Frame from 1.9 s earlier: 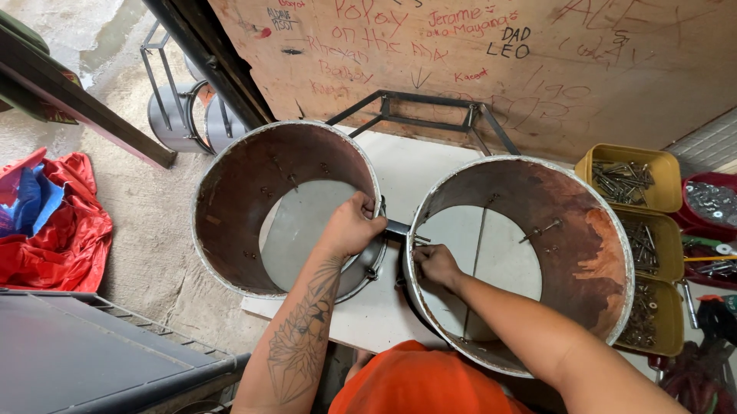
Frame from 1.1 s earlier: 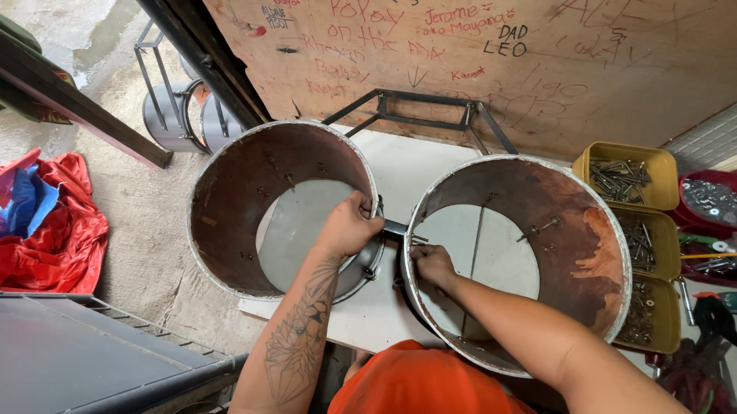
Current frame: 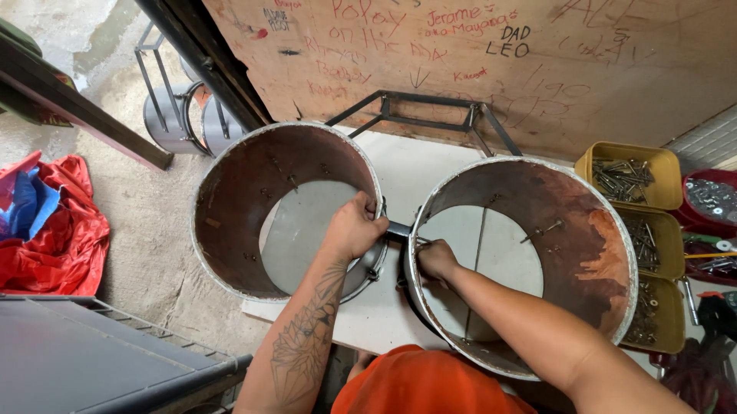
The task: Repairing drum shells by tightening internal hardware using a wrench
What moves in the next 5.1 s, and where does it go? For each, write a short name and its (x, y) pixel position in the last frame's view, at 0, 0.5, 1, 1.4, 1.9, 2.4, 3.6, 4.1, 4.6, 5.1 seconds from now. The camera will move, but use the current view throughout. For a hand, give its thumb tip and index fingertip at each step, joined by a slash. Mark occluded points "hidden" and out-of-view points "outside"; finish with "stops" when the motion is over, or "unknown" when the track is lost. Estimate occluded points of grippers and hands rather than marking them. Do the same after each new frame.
small silver wrench: hidden (427, 290) (420, 260) (417, 250) (419, 258) (418, 252) (421, 249) (419, 249) (421, 244) (419, 250)
right hand: (414, 256)/(414, 263) (417, 268)/(415, 269) (417, 259)/(414, 262) (415, 251)/(412, 252) (415, 256)/(411, 254) (417, 246)/(415, 242) (417, 243)/(415, 236) (416, 243)/(416, 243) (416, 243)/(416, 248) (415, 245)/(412, 258)

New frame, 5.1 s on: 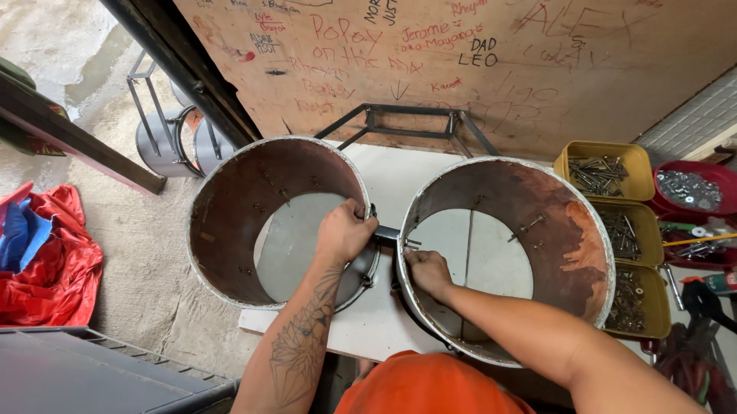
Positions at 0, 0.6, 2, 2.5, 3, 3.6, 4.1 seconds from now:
small silver wrench: (409, 253) (410, 250) (355, 207) (332, 223) (342, 253) (355, 246) (366, 256)
left hand: (371, 223)/(364, 222) (372, 224)/(363, 223) (356, 226)/(360, 205) (325, 237)/(318, 243) (344, 262)/(336, 267) (333, 264)/(329, 270) (353, 274)/(350, 277)
right hand: (405, 249)/(403, 262) (405, 250)/(405, 271) (358, 204)/(361, 204) (390, 213)/(399, 200) (408, 207)/(425, 208) (408, 211)/(425, 211) (411, 212)/(425, 212)

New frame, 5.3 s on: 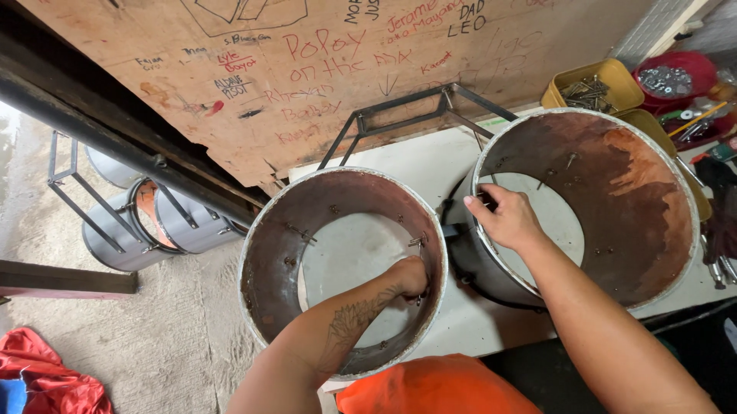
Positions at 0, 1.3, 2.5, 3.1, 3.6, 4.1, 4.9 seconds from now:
left hand: (421, 291)/(415, 293) (415, 279)/(418, 283) (407, 296)/(402, 305) (416, 281)/(413, 291) (426, 278)/(425, 288) (426, 282)/(424, 290) (422, 284)/(422, 289)

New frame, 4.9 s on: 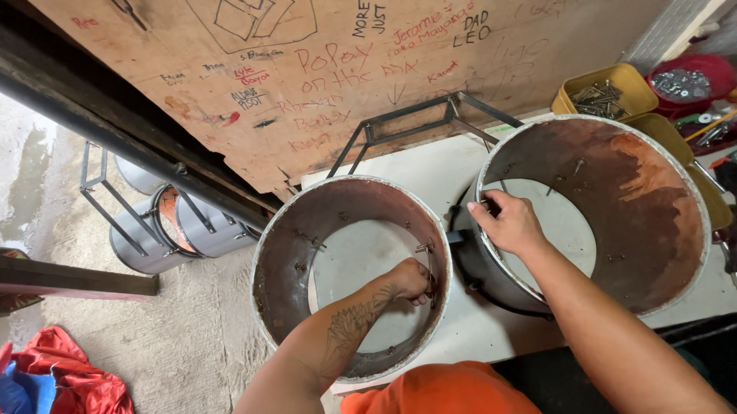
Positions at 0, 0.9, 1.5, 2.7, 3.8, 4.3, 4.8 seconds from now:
small silver wrench: (431, 277) (430, 277) (430, 278) (421, 262) (420, 267) (414, 247) (422, 263)
left hand: (429, 289)/(429, 294) (428, 286)/(425, 290) (427, 298)/(426, 304) (428, 285)/(424, 285) (422, 281)/(419, 292) (415, 245)/(415, 254) (434, 247)/(435, 262)

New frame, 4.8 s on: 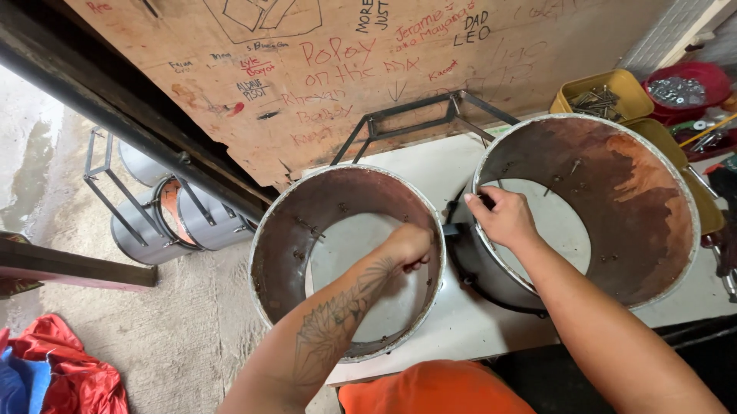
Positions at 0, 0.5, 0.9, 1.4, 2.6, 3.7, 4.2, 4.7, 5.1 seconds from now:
small silver wrench: (417, 255) (427, 252) (425, 262) (423, 269) (423, 255) (417, 246) (406, 261) (406, 257) (410, 254)
left hand: (429, 240)/(429, 254) (430, 256)/(435, 261) (430, 272)/(434, 260) (429, 285)/(433, 267) (422, 268)/(417, 268) (417, 256)/(414, 259) (402, 288)/(392, 291) (402, 283)/(390, 287) (408, 271)/(400, 282)
right hand: (471, 198)/(478, 193) (472, 197)/(480, 193) (471, 198)/(478, 193) (470, 200)/(476, 195) (473, 204)/(476, 198) (474, 198)/(482, 187) (590, 378)/(592, 387) unknown

